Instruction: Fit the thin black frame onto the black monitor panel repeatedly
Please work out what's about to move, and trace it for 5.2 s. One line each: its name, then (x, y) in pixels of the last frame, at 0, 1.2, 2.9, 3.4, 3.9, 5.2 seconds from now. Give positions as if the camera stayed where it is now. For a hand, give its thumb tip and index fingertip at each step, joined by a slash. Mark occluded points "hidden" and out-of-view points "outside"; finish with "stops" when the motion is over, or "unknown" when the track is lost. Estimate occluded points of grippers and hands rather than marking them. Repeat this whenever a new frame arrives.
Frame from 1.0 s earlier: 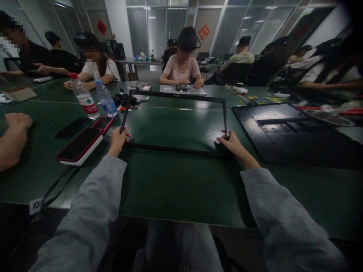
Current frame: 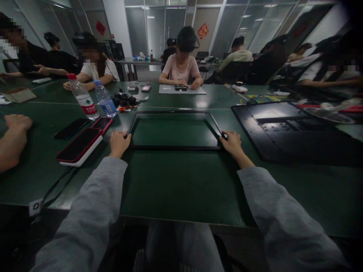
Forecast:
thin black bezel frame: (174, 130) (173, 132) (181, 73) (178, 66) (186, 73) (180, 124)
black monitor panel: (296, 133) (296, 133) hidden hidden hidden (179, 128)

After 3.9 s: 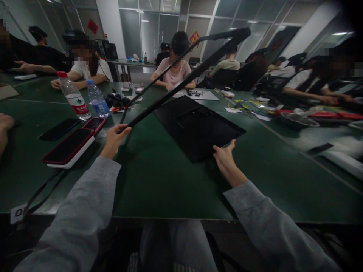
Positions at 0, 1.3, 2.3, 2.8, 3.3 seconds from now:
thin black bezel frame: (179, 77) (173, 126) (173, 128) (174, 132) (180, 137)
black monitor panel: hidden (173, 129) (173, 129) (174, 133) (180, 138)
left hand: (132, 128)/(127, 127) (137, 142)/(135, 139) (129, 133)/(125, 130) (129, 132)/(125, 138) (130, 130)/(125, 142)

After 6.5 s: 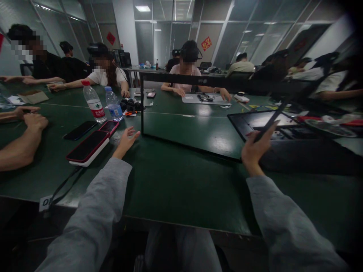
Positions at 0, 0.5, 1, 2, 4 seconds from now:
thin black bezel frame: (207, 113) (176, 133) (178, 135) (177, 138) (175, 131)
left hand: (139, 130)/(134, 128) (136, 133)/(135, 134) (137, 138)/(135, 139) (136, 139)/(135, 138) (151, 144)/(146, 142)
right hand: (260, 132)/(281, 122) (221, 145)/(222, 137) (224, 144)/(222, 139) (223, 146)/(222, 140) (306, 160)/(347, 164)

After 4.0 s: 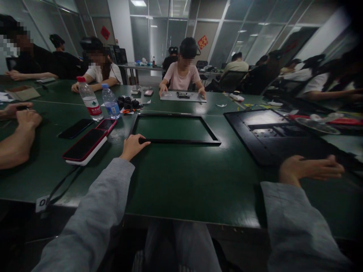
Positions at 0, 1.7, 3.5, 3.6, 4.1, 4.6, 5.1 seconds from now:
thin black bezel frame: (173, 129) (191, 117) (183, 131) (183, 131) (181, 129) (180, 129) (177, 129)
black monitor panel: (282, 137) (282, 137) (183, 132) (183, 132) (182, 130) (179, 130) (176, 130)
left hand: (149, 142)/(145, 141) (148, 137)/(143, 134) (136, 135)/(136, 126) (136, 135)/(136, 126) (135, 136)/(136, 126) (137, 134)/(134, 128) (134, 133)/(132, 130)

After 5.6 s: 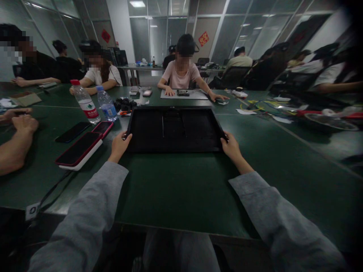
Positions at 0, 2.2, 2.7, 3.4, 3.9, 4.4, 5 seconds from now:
thin black bezel frame: (175, 130) (317, 131) (271, 101) (180, 117) (172, 133) (173, 135) (172, 137)
black monitor panel: (175, 131) (290, 139) stops
right hand: (220, 138)/(221, 131) (310, 161)/outside (273, 138)/(304, 124) (228, 132)/(236, 123) (218, 140)/(218, 132) (218, 141)/(217, 134) (218, 143)/(217, 134)

